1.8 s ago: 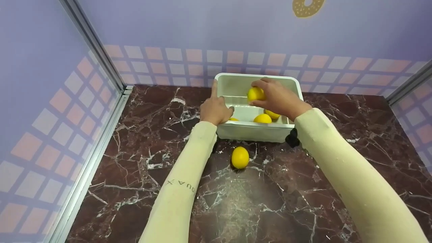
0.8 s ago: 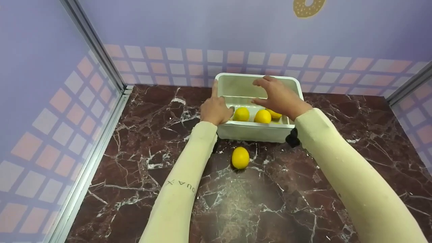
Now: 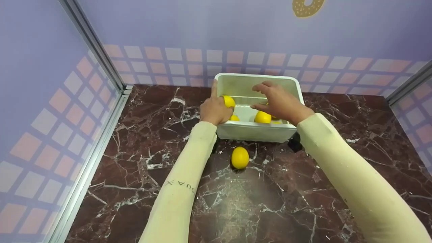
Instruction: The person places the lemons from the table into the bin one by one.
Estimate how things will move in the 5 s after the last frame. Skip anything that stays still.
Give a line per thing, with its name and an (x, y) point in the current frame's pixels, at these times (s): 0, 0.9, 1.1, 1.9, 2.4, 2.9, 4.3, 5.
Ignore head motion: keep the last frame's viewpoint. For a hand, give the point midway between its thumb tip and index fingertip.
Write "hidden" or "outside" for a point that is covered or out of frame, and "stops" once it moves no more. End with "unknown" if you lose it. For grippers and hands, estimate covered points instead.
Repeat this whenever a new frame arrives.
right hand: (249, 96) (247, 103) (247, 105) (241, 115) (242, 123) (240, 130) (236, 145) (234, 151)

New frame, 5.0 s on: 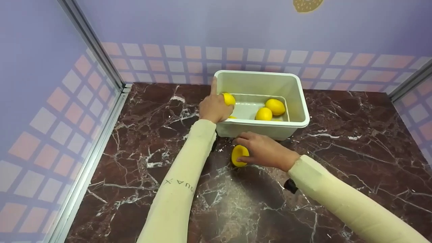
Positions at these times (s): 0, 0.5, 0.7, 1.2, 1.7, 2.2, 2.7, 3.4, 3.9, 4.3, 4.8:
yellow lemon: (240, 156) (240, 156) (240, 156) (240, 157) (243, 159) (244, 162) stops
right hand: (233, 149) (232, 153) (232, 153) (233, 155) (238, 156) (240, 161) (239, 164) (240, 164) (241, 163) stops

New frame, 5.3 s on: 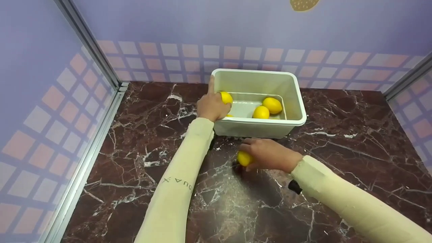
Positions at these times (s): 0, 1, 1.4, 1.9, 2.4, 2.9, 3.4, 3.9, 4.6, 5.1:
yellow lemon: (246, 157) (247, 155) (249, 151) (250, 146) (253, 138) (256, 130) (257, 123) (260, 115) (263, 105) (258, 102)
right hand: (241, 159) (243, 156) (243, 153) (244, 147) (247, 139) (249, 131) (250, 124) (253, 116) (254, 105) (250, 101)

